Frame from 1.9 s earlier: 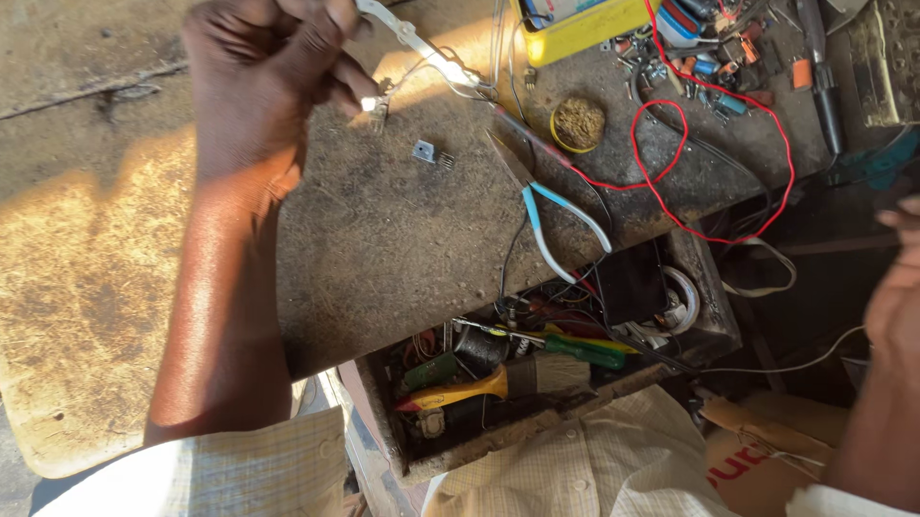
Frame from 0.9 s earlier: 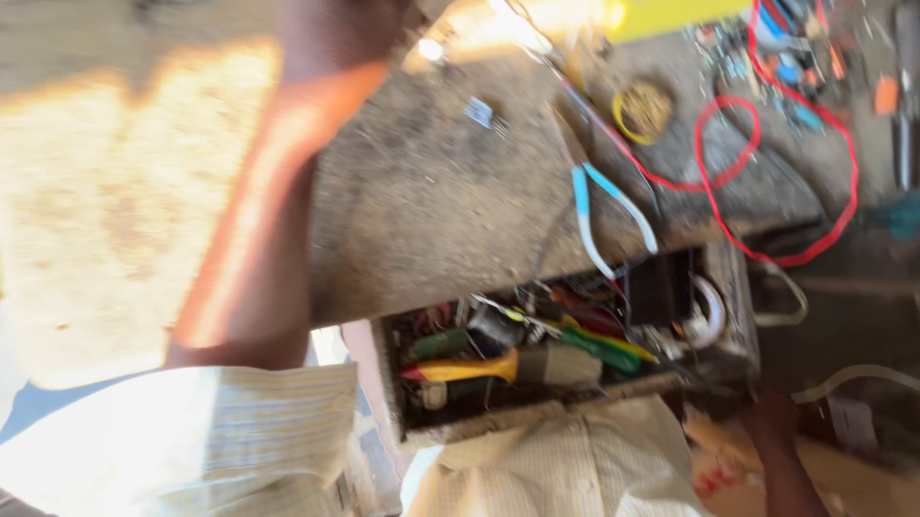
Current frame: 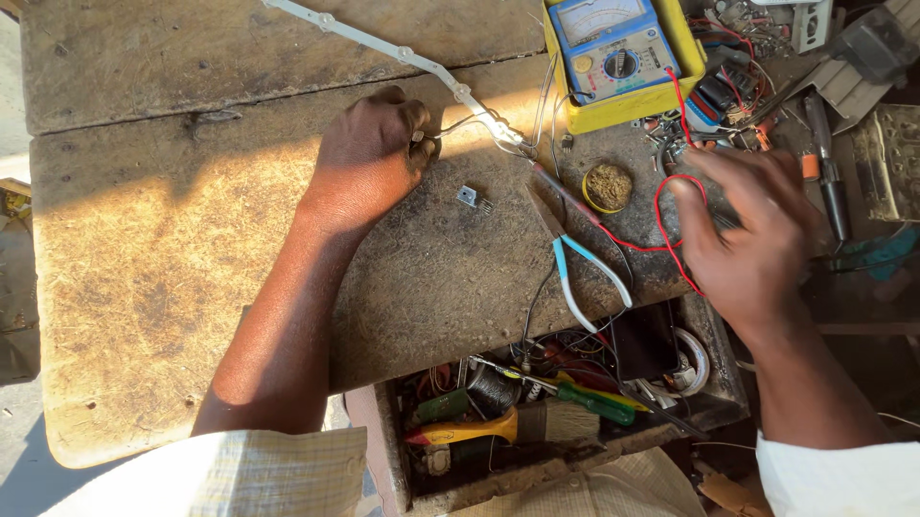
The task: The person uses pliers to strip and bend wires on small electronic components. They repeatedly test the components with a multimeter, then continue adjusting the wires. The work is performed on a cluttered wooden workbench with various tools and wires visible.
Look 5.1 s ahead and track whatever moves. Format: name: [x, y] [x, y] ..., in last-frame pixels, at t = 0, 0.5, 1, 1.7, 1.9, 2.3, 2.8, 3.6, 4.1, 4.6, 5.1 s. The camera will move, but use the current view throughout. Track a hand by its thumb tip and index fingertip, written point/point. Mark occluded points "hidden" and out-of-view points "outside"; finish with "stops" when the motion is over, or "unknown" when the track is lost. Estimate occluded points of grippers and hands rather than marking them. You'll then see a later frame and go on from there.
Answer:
white LED strip with wires: [405, 55] [404, 54] [399, 52] [333, 40] [328, 40] [328, 40] [334, 39] [439, 80] [397, 56] [354, 38] [466, 112]
red multimeter probe: [563, 191] [563, 191] [563, 191] [563, 191] [563, 191] [563, 191] [563, 191] [563, 191] [559, 177] [622, 177] [634, 173]
small metal pinned component: [568, 142] [568, 142] [564, 153] [520, 167] [514, 170] [515, 173] [517, 174] [492, 121] [467, 116] [448, 93] [429, 81]
left hand: [430, 146]/[423, 135] [437, 145]/[422, 120] [452, 139]/[431, 103] [505, 177]/[516, 156] [497, 169]/[516, 158] [502, 172]/[521, 163] [506, 174]/[520, 159] [481, 127]/[492, 119] [477, 128]/[484, 115] [456, 97]/[461, 88] [438, 86]/[437, 90]
right hand: [684, 181]/[696, 153] [571, 157]/[578, 142] [581, 154]/[579, 139] [532, 181]/[530, 161] [523, 191]/[526, 170] [525, 195]/[532, 170] [524, 196]/[527, 175] [638, 217]/[641, 194] [576, 201]/[577, 166] [589, 182]/[605, 162] [590, 180]/[596, 157]

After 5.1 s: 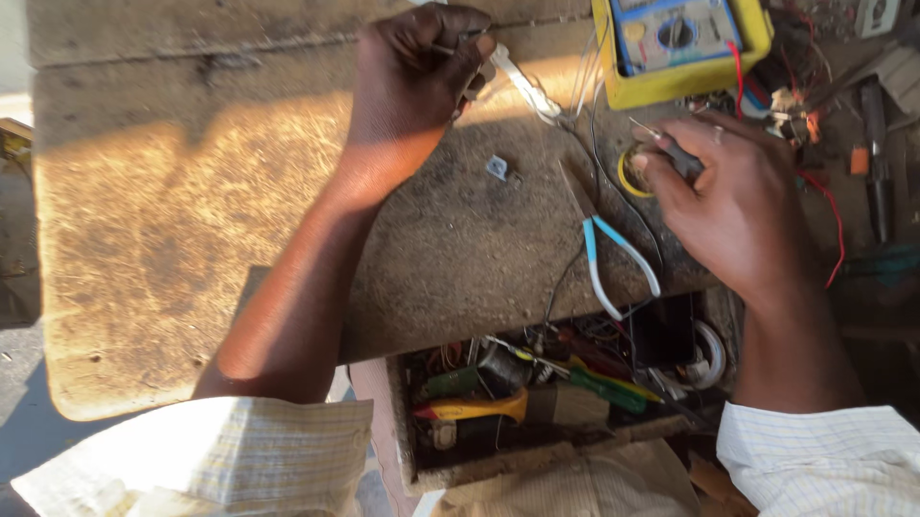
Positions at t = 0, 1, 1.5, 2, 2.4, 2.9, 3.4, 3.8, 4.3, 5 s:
white LED strip with wires: [510, 72] [446, 7] [443, 10] outside stops
red multimeter probe: [678, 155] [614, 272] [752, 244] [655, 285] [717, 294] [821, 298] [641, 260] [614, 137] [651, 133] [632, 155]
small metal pinned component: [471, 34] [494, 59] [509, 76] [470, 91] [439, 103] stops
thin black test lead: [563, 273] [563, 273] [638, 290] [610, 192] [612, 241] [568, 243] [526, 244] [517, 261] [584, 229] [580, 223]
left hand: [484, 40]/[482, 44] [510, 66]/[512, 63] [518, 86]/[523, 80] [554, 127]/[575, 113] [568, 192]/[577, 196] [569, 217]/[573, 226] [569, 203]/[580, 207] [567, 246]/[579, 241] [551, 121]/[561, 101] [565, 134]/[573, 104]
right hand: [639, 157]/[650, 132] [587, 267]/[609, 272] [699, 249]/[707, 263] [623, 273]/[633, 267] [679, 281]/[684, 284] [799, 275]/[805, 277] [603, 251]/[610, 233] [576, 149]/[578, 136] [609, 127]/[611, 124] [583, 147]/[592, 127]

